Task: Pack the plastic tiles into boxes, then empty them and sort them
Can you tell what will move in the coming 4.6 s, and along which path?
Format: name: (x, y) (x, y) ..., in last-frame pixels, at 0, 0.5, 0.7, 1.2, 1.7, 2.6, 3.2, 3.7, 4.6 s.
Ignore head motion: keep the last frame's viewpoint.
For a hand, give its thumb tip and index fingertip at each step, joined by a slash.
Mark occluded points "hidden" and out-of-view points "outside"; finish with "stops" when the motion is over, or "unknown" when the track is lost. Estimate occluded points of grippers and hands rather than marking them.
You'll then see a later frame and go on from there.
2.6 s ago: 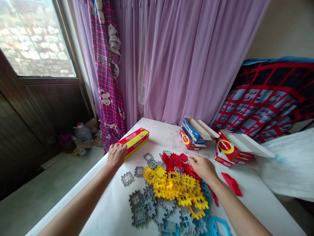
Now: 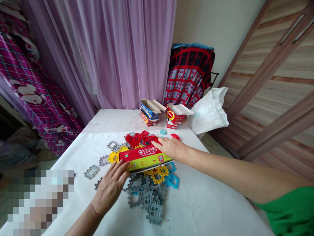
red and yellow cardboard box: (146, 158) (146, 157) (143, 155) (146, 154) (145, 156) (149, 152) (149, 156) stops
left hand: (125, 176)/(128, 174) (126, 172)/(128, 170) (124, 165)/(125, 152) (129, 164)/(132, 142) (131, 163)/(131, 144) (133, 164)/(132, 157) (127, 171)/(120, 156) (118, 144)/(119, 144) (125, 153)/(126, 150)
right hand: (165, 148)/(154, 143) (168, 157)/(158, 144) (167, 156)/(157, 142) (165, 152)/(156, 141) (164, 149)/(158, 142) (173, 150)/(170, 147) (172, 151)/(173, 145) (176, 133)/(172, 133) (167, 143)/(166, 145)

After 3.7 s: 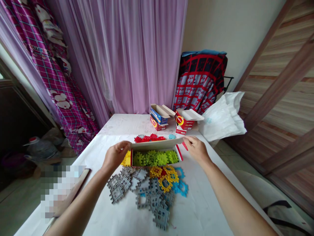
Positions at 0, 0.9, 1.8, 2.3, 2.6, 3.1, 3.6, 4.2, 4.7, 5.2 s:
red and yellow cardboard box: (156, 155) (155, 160) (151, 146) (149, 144) (149, 139) (144, 122) (132, 121) stops
pile of colorful plastic tiles: (151, 181) (151, 181) (151, 181) (151, 181) (151, 181) (151, 181) (151, 181) (144, 163) (144, 168) (147, 170)
left hand: (129, 145)/(130, 146) (135, 154)/(136, 152) (128, 146)/(129, 145) (128, 155)/(126, 149) (127, 152)/(123, 144) (122, 133)/(118, 126) (118, 123)/(115, 121) (121, 161)/(117, 155) (143, 163)/(134, 149) (138, 216)/(138, 177)
right hand: (184, 138)/(181, 138) (175, 148)/(174, 150) (171, 140)/(169, 136) (173, 150)/(168, 145) (176, 145)/(171, 139) (167, 127)/(162, 122) (157, 126)/(156, 120) (162, 151)/(166, 146) (144, 146)/(143, 138) (172, 208)/(167, 174)

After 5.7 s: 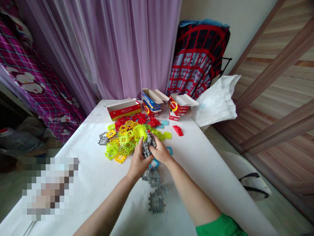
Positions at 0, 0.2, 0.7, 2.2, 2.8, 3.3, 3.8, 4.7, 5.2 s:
pile of colorful plastic tiles: (137, 144) (136, 142) (138, 145) (133, 153) (139, 154) (137, 156) (136, 160) (138, 155) (138, 152)
left hand: (150, 153)/(142, 135) (144, 139)/(134, 125) (108, 138)/(105, 132) (122, 122)/(123, 123) (133, 122)/(132, 123) (134, 127)/(135, 128) (124, 142)/(123, 134) (116, 167)/(107, 155) (139, 145)/(131, 137)
right hand: (148, 145)/(148, 131) (147, 133)/(148, 122) (155, 193)/(150, 177) unknown

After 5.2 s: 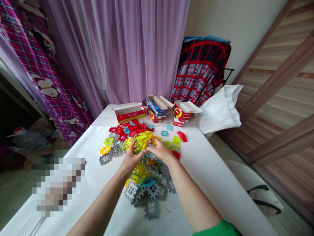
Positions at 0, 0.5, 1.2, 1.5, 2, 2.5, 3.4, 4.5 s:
pile of colorful plastic tiles: (141, 156) (140, 157) (140, 153) (142, 150) (141, 151) (141, 160) (141, 149) (141, 150)
left hand: (146, 148)/(137, 141) (111, 135)/(108, 134) unknown
right hand: (146, 147)/(147, 138) (178, 135)/(179, 136) (163, 122)/(166, 120) (159, 123)/(160, 127) (142, 124)/(144, 129) (151, 154)/(147, 146) (175, 151)/(178, 145) (175, 138)/(178, 135)

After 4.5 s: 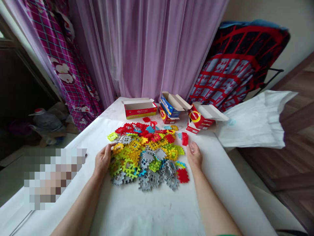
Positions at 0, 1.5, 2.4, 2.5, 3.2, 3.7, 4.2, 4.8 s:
gray open-frame plastic tile: hidden (207, 163) (198, 162) stops
gray open-frame plastic tile: hidden hidden hidden hidden hidden hidden (166, 184) (195, 174)
left hand: (110, 145)/(115, 145) (111, 150)/(115, 150) (113, 150)/(114, 150) (113, 150)/(114, 150) (116, 151)/(115, 150) stops
right hand: (188, 147)/(191, 143) (208, 168)/(204, 166) (197, 165)/(202, 163) (196, 165)/(201, 163) (199, 168)/(198, 167) (181, 171)/(179, 166) (162, 189)/(162, 179) (196, 170)/(195, 166)

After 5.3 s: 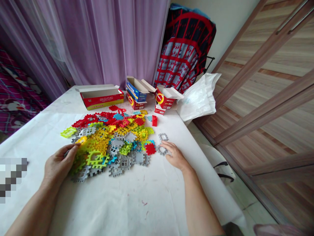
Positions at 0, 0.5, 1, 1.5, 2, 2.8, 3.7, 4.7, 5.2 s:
gray open-frame plastic tile: (162, 150) (161, 153) (164, 138) stops
gray solid plastic tile: (139, 158) (139, 158) (139, 158) (139, 158) (139, 158) (139, 158) (142, 159) (162, 146) (166, 147)
right hand: (170, 156)/(159, 147) (162, 159)/(160, 147) (165, 141)/(170, 139) (161, 139)/(168, 138) (162, 140)/(168, 139) (164, 139)/(168, 136) (142, 154)/(141, 154) (162, 152)/(166, 148) (165, 149)/(172, 144)

